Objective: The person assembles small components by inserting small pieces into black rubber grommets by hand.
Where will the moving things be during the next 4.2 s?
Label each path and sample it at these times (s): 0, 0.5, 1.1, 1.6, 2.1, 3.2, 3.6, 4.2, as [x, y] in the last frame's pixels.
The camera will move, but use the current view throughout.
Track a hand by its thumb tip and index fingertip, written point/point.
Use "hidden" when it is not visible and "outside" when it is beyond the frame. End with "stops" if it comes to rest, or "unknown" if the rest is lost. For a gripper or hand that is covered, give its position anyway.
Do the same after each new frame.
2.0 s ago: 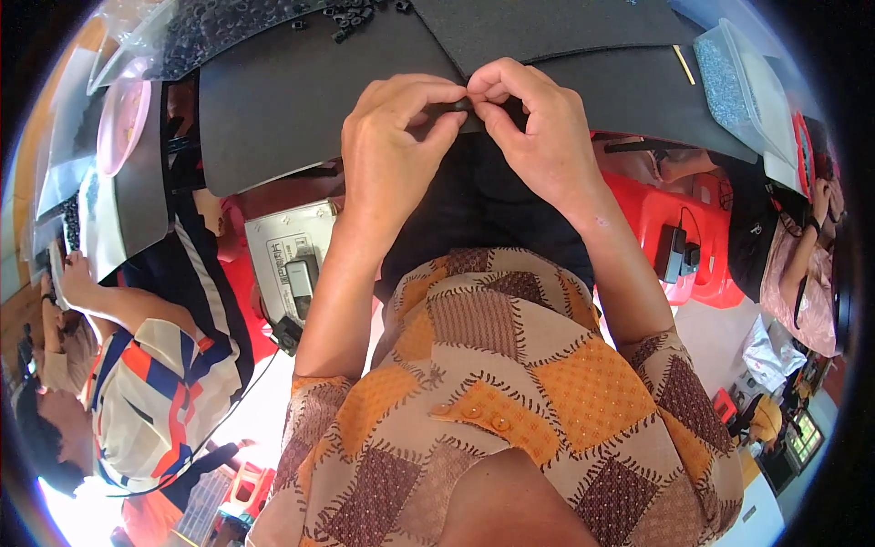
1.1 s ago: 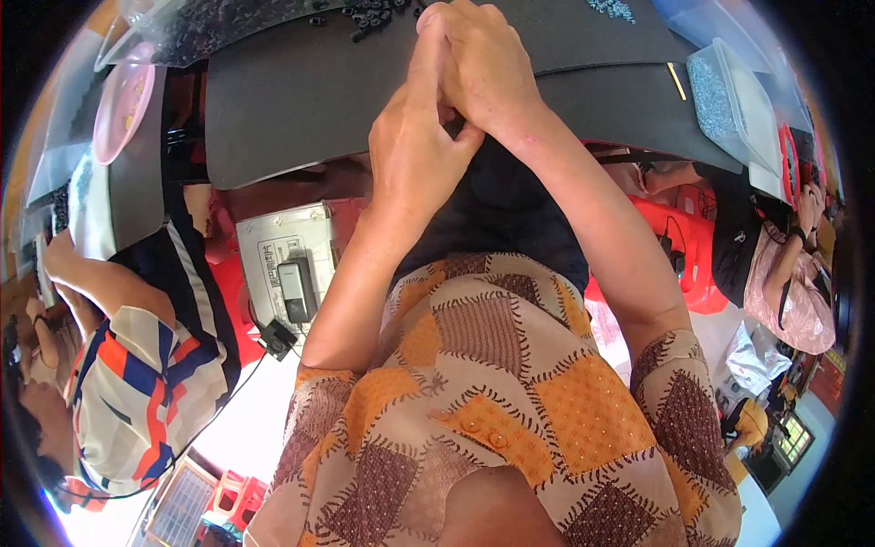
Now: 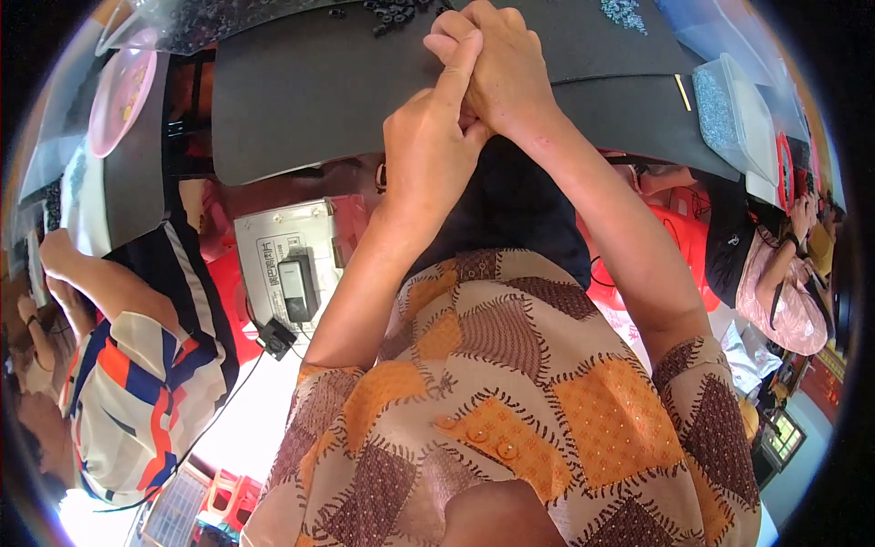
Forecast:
black rubber grommet: hidden hidden hidden [479, 83] [492, 90] [484, 105] [486, 111] hidden
left hand: [480, 124]/[473, 38] [486, 122]/[479, 38] [491, 114]/[489, 35] [489, 105]/[484, 74] [477, 90]/[490, 74] [483, 112]/[487, 97] [478, 117]/[485, 100] [484, 125]/[490, 105]
right hand: [435, 43]/[454, 43] [440, 42]/[445, 39] [447, 28]/[445, 16] [522, 100]/[522, 65] [512, 111]/[521, 97] [496, 120]/[504, 108] [495, 116]/[503, 90] [492, 117]/[501, 101]

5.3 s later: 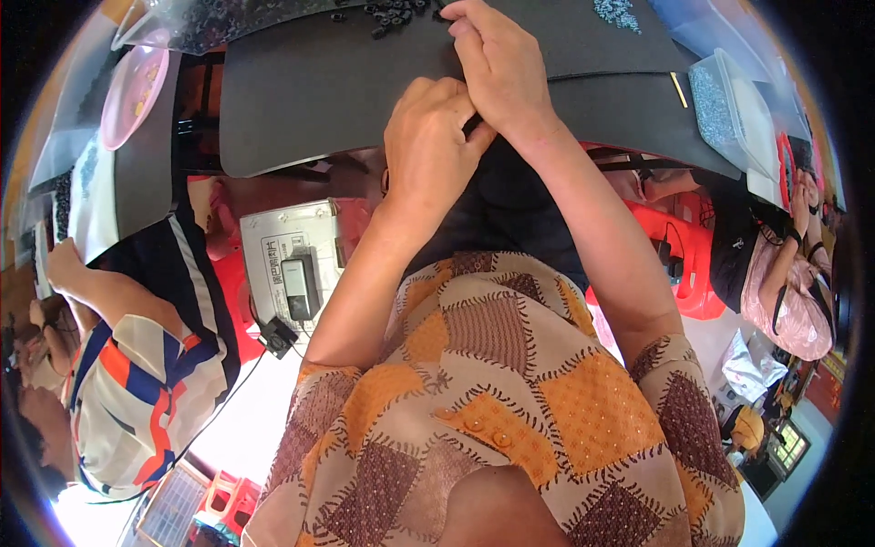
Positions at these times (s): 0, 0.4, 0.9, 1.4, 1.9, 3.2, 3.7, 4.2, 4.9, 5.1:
black rubber grommet: hidden hidden hidden hidden hidden [490, 105] [516, 76] [507, 90] [511, 95] [516, 102]
left hand: [486, 127]/[479, 108] [488, 128]/[481, 112] [488, 128]/[483, 113] [488, 130]/[483, 115] [489, 129]/[484, 116] [483, 116]/[479, 102] [503, 76]/[527, 86] [490, 95]/[513, 93] [499, 101]/[513, 94] [508, 108]/[513, 93]
right hand: [465, 24]/[457, 15] [434, 37]/[444, 41] [433, 43]/[447, 47] [437, 43]/[446, 49] [436, 45]/[442, 50] [524, 29]/[521, 15] [517, 100]/[540, 79] [520, 108]/[531, 96] [521, 112]/[525, 78] [523, 118]/[524, 84]

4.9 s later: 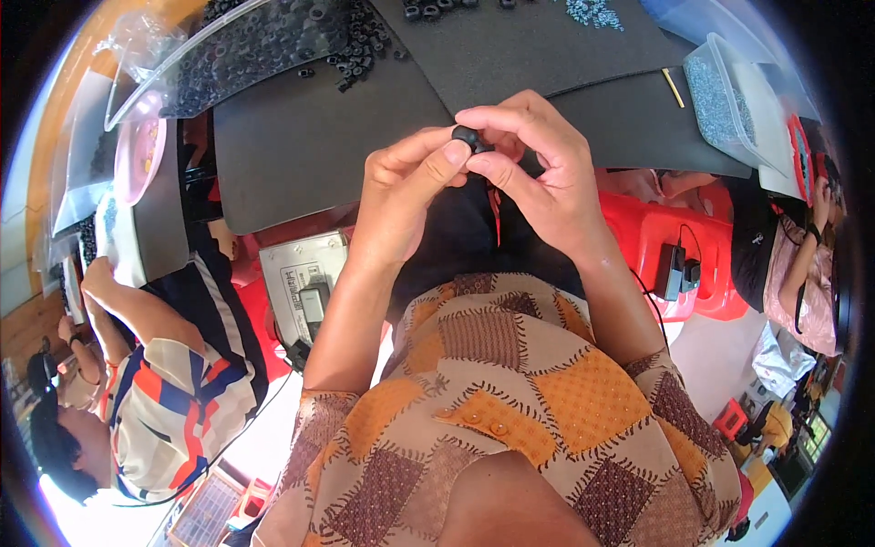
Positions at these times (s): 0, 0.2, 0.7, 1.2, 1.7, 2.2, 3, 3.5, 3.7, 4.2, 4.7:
black rubber grommet: [465, 139] [471, 146] [457, 158] [459, 163] [444, 156] [447, 165] [444, 147] [448, 146] [438, 150] [447, 149] [428, 120]
left hand: [454, 148]/[472, 135] [463, 154]/[473, 132] [442, 160]/[455, 115] [435, 158]/[453, 105] [421, 157]/[440, 106] [444, 161]/[439, 111] [440, 154]/[434, 106] [446, 157]/[406, 77] [445, 158]/[384, 71] [447, 159]/[400, 74] [423, 128]/[428, 96]
right hand: [477, 157]/[474, 122] [479, 164]/[473, 129] [457, 180]/[448, 141] [463, 176]/[448, 142] [441, 191]/[429, 147] [438, 183]/[437, 151] [459, 147]/[445, 136] [409, 47]/[385, 32] [387, 33]/[350, 4] [453, 20]/outside [441, 139]/[418, 79]

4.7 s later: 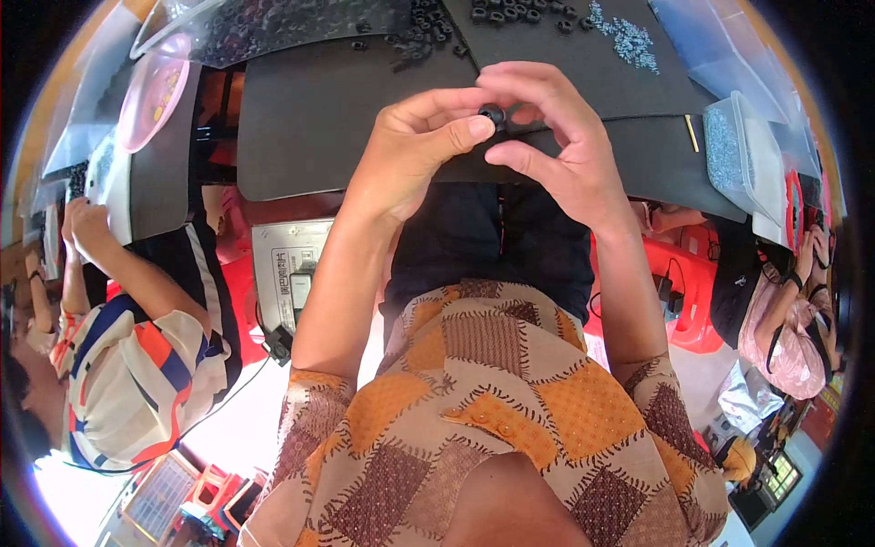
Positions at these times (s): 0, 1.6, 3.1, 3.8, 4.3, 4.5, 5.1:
small bluish metal spring: hidden hidden hidden hidden [605, 6] [603, 15] [555, 71]
left hand: [485, 125]/[490, 97] [503, 120]/[518, 96] [406, 72]/[402, 48] [402, 83]/[402, 64] [406, 85]/[405, 65] [414, 79]/[413, 55] [545, 79]/[542, 70]
right hand: [498, 140]/[495, 79] [602, 78]/[601, 66] [646, 48]/[646, 36] [607, 7]/[609, 4] [611, 12]/[609, 11] [608, 25]/[603, 19] [560, 78]/[560, 74]

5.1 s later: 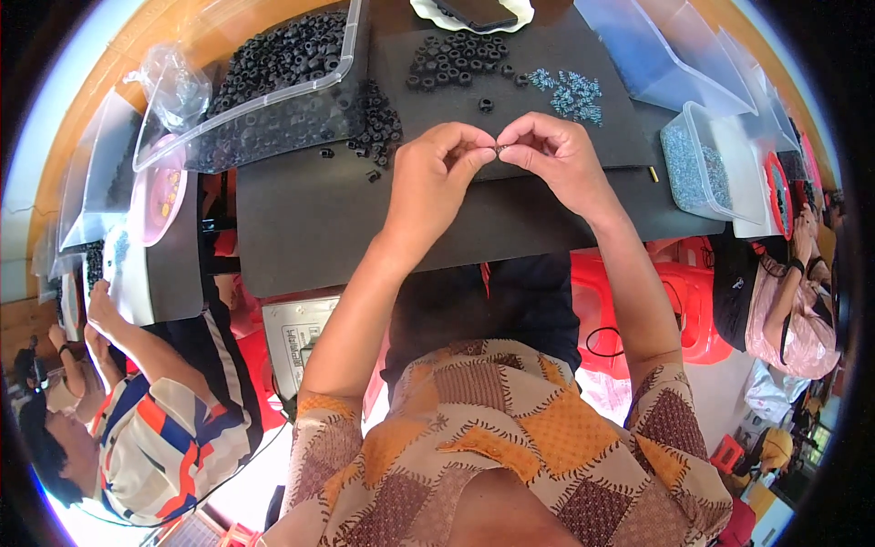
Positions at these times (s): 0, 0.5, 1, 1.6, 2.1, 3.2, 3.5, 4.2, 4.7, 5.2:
small bluish metal spring: [496, 148] [477, 132] [477, 129] [475, 136] hidden [482, 140] [484, 137] [479, 142] [465, 125] [451, 109]
left hand: [487, 158]/[484, 149] [469, 135]/[469, 128] [467, 135]/[465, 137] [467, 136]/[470, 141] [469, 141]/[468, 136] [472, 145]/[470, 140] [468, 142]/[470, 139] [466, 148]/[461, 139] [490, 154]/[472, 97] [581, 264]/[584, 170]
right hand: [501, 153]/[502, 148] [483, 144]/[481, 135] [478, 142]/[475, 125] [474, 144]/[470, 124] [476, 149]/[474, 134] [485, 155]/[482, 139] [491, 144]/[481, 137] [549, 106]/[548, 89] [599, 65]/[539, 37] [607, 71]/[536, 27]

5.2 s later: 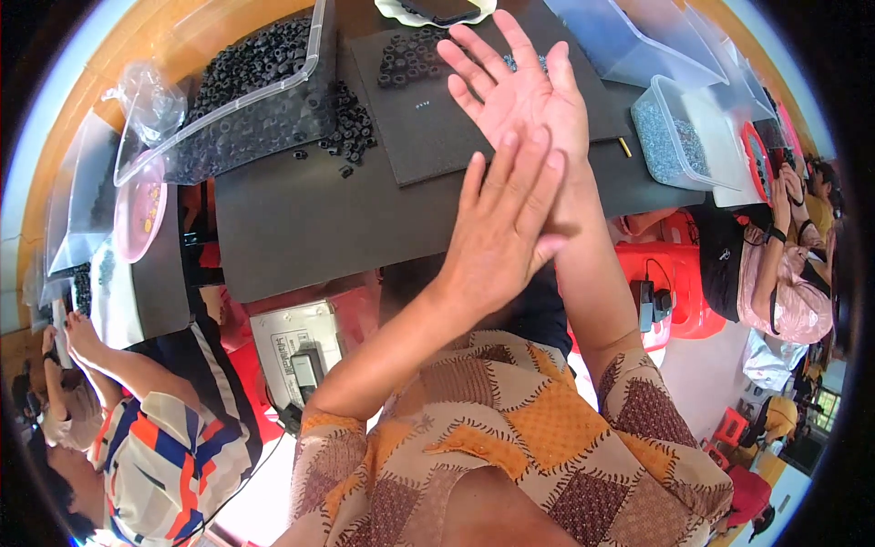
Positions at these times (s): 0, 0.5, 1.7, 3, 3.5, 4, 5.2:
black rubber grommet: [451, 95] [451, 95] [451, 95] [452, 96] [453, 138] [441, 165] [335, 215]
small bluish metal spring: hidden hidden hidden [543, 67] [505, 144] [458, 168] [337, 214]
left hand: [557, 240]/[548, 144] [614, 266]/[650, 191] [438, 187]/[445, 161] [460, 106]/[448, 85] [444, 144]/[446, 121] [432, 178]/[429, 151] [330, 228]/[325, 205]
right hand: [564, 48]/[489, 13] [639, 84]/[571, 27] [456, 90]/[451, 69] [548, 69]/[547, 65] [513, 151]/[509, 140] [471, 174]/[470, 162] [378, 150]/[385, 139]

